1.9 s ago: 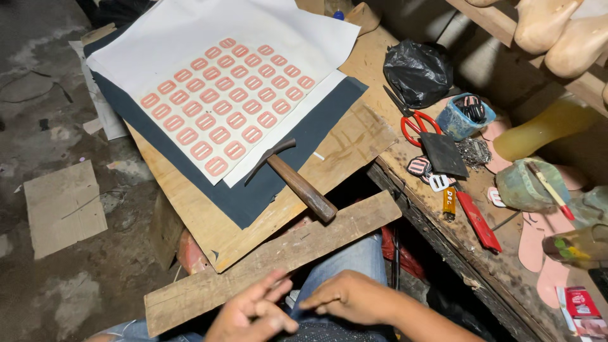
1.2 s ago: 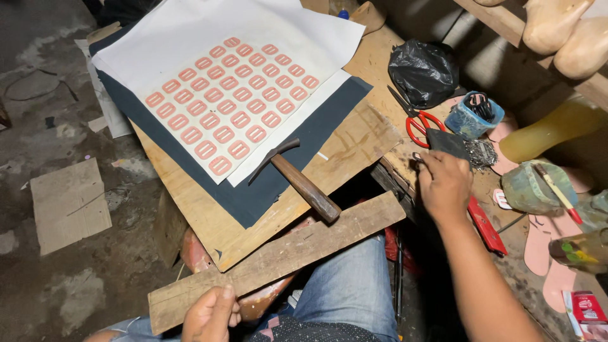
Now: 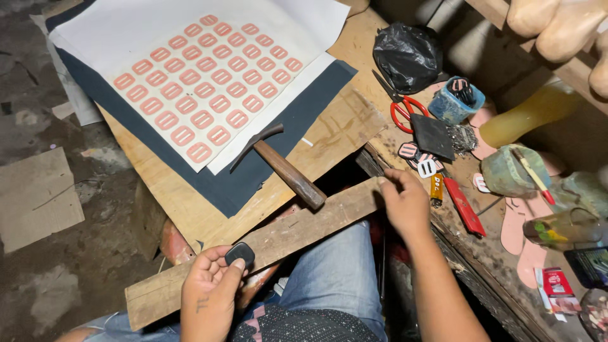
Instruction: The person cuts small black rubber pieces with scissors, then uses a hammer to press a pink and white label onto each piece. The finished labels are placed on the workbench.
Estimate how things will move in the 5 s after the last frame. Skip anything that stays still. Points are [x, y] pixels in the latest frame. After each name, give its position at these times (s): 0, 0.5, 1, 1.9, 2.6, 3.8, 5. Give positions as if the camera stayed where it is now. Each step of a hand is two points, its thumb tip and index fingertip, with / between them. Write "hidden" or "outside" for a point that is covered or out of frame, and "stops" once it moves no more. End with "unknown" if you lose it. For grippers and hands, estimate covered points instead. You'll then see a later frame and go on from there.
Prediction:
hammer with wooden handle: [281, 168] [283, 171] [295, 257] [280, 169] [290, 174] stops
red-handled scissors: [401, 102] [401, 102] [401, 102] [401, 102] [390, 103] [274, 249] [281, 267]
small black rubber piece with pink and white label: [239, 256] [234, 257] [213, 264] [233, 272] [226, 269] [180, 223] [195, 247]
left hand: [240, 261]/[234, 247] [235, 258]/[234, 246] [219, 259]/[219, 244] [232, 272]/[230, 258] [221, 264]/[216, 254] [185, 223]/[181, 212] [194, 243]/[201, 231]
right hand: [381, 178]/[385, 169] [301, 192]/[296, 204] [286, 279]/[274, 258] [280, 183]/[285, 157] [395, 115]/[406, 95] [271, 272]/[263, 264] [277, 284]/[275, 288]

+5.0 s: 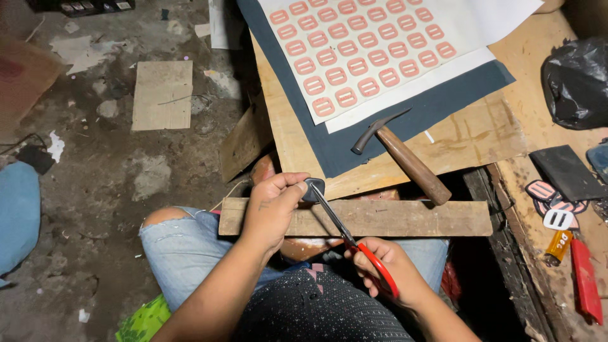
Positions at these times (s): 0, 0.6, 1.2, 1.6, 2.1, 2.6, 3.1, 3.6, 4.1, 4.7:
red-handled scissors: [351, 242] [352, 248] [354, 253] [353, 251] [352, 250] [353, 255] [355, 252] [349, 235] stops
small black rubber piece with pink and white label: [313, 189] [311, 195] [307, 190] [312, 192] [313, 197] [310, 205] [311, 206] [309, 178] [307, 178] [309, 183]
left hand: [304, 185]/[311, 178] [303, 192]/[310, 184] [300, 193]/[300, 176] [305, 190]/[308, 190] [302, 187]/[311, 200] [302, 190]/[307, 206] [303, 191]/[305, 210] [302, 184]/[303, 175] [297, 173]/[306, 177] [298, 176]/[307, 183]
right hand: [356, 256]/[349, 258] [352, 261]/[348, 261] [353, 269]/[350, 265] [357, 266]/[347, 264] [360, 264]/[346, 268] [353, 269]/[355, 269] [355, 269]/[361, 270] [355, 247]/[342, 249] [352, 243]/[341, 246] [352, 244]/[352, 250]

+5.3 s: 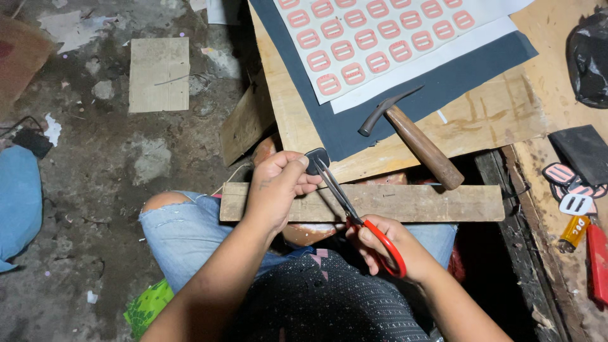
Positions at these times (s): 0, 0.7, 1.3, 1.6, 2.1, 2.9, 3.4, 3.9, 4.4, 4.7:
hammer with wooden handle: [418, 142] [418, 142] [418, 142] [418, 142] [418, 142] [418, 142] [418, 142] [410, 133] [390, 187] [381, 196]
red-handled scissors: [358, 221] [352, 218] [363, 203] [365, 200] [368, 197] [368, 208] [453, 104] [457, 101] stops
small black rubber piece with pink and white label: [316, 161] [316, 161] [314, 135] [324, 139] [321, 145] [314, 147] [325, 162] [323, 159] [326, 155] [328, 159]
left hand: [303, 159]/[310, 163] [301, 158]/[308, 163] [311, 139]/[312, 130] [311, 140]/[318, 138] [310, 131]/[321, 144] [304, 136]/[313, 145] [323, 167]/[322, 149] [321, 163]/[320, 145] [328, 155]/[328, 154] [328, 160]/[329, 156]
right hand: [360, 230]/[350, 236] [359, 227]/[350, 238] [364, 217]/[353, 220] [365, 213]/[355, 217] [371, 211]/[363, 220] [368, 227]/[384, 227] [457, 125]/[474, 109] [409, 146]/[423, 118] [367, 191]/[368, 179] [358, 198]/[362, 179]

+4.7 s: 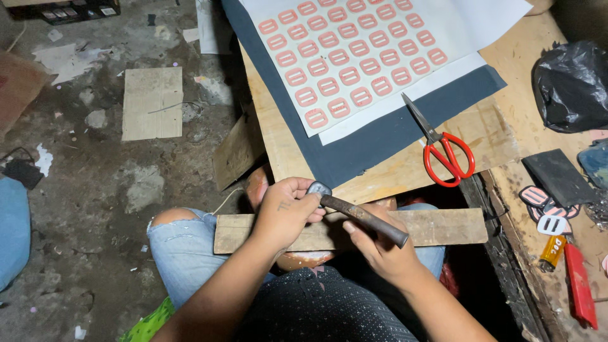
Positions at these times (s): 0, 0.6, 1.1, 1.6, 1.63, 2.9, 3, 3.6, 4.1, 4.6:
hammer with wooden handle: [371, 226] [362, 233] [359, 241] [361, 243] [361, 245] [389, 221] [391, 217] [398, 238] [394, 291] [395, 288]
small black rubber piece with pink and white label: [319, 193] [322, 198] [327, 196] [331, 202] [331, 201] [342, 212] [349, 218] [337, 235] [340, 243] [347, 240]
left hand: [320, 194]/[321, 190] [317, 200]/[320, 189] [319, 202]/[319, 193] [323, 210]/[325, 203] [322, 210]/[325, 203] [327, 219]/[330, 211] [333, 228]/[338, 219] [327, 239]/[333, 232] [330, 255]/[328, 246] [339, 257]/[338, 245]
right hand: [349, 232]/[352, 214] [348, 239]/[348, 221] [348, 242]/[349, 228] [350, 242]/[349, 224] [349, 243]/[348, 224] [364, 211]/[359, 213] [365, 212]/[356, 216] [375, 232]/[382, 212] [382, 250]/[377, 249] [382, 246]/[378, 246]

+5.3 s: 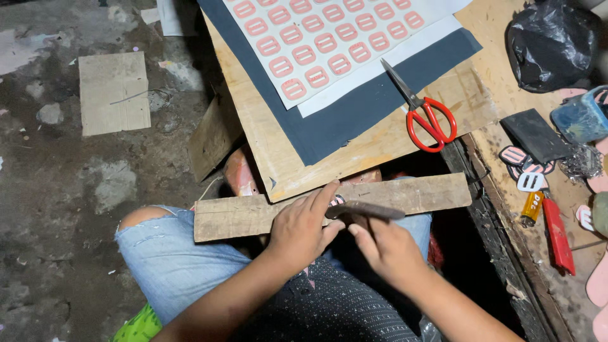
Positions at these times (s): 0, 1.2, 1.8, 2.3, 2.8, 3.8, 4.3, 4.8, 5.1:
hammer with wooden handle: [372, 228] [385, 237] [403, 249] [412, 226] [395, 219] [409, 238] [401, 236] [389, 254] [385, 260]
small black rubber piece with pink and white label: [336, 202] [341, 211] [355, 206] [349, 206] [350, 205] [338, 198] [340, 218] [340, 220] [338, 205]
left hand: [341, 227]/[333, 181] [336, 224]/[342, 195] [344, 218]/[353, 198] [346, 213]/[346, 197] [338, 213]/[344, 191] [329, 202]/[334, 181] [343, 221]/[347, 210] [339, 217]/[345, 208] [333, 212]/[334, 201]
right hand: [354, 229]/[357, 210] [369, 238]/[370, 219] [391, 222]/[384, 219] [382, 196]/[376, 204] [376, 228]/[376, 213] [392, 233]/[392, 222] [375, 241]/[371, 216] [367, 251]/[364, 220] [362, 255]/[359, 224]

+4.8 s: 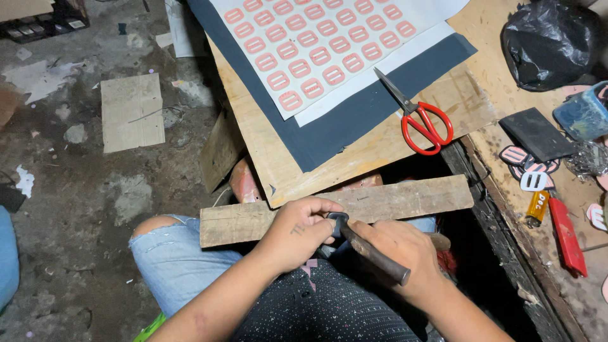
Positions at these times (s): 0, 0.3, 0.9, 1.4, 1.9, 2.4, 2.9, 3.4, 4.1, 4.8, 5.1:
hammer with wooden handle: [380, 255] [377, 262] [379, 251] [380, 253] [373, 258] [380, 251] [366, 262] [380, 254] [397, 236] [362, 223] [376, 223]
small black rubber piece with pink and white label: [336, 224] [332, 209] [341, 219] [332, 210] [340, 220] [325, 209] [327, 219] [341, 224] [337, 213] [329, 216] [330, 213]
left hand: [334, 221]/[340, 212] [328, 216]/[329, 205] [335, 221]/[340, 216] [322, 208]/[328, 200] [332, 222]/[337, 217] [322, 207]/[326, 198] [323, 217]/[318, 203] [334, 225]/[333, 208] [332, 235]/[334, 225] [328, 227]/[325, 213] [325, 228]/[324, 206]
right hand: [359, 253]/[355, 222] [355, 257]/[351, 226] [355, 246]/[355, 220] [359, 246]/[357, 218] [355, 260]/[344, 227] [363, 249]/[357, 215] [351, 256]/[341, 225] [366, 258]/[365, 244] [385, 240]/[387, 226] [347, 223]/[346, 203] [359, 224]/[359, 204]

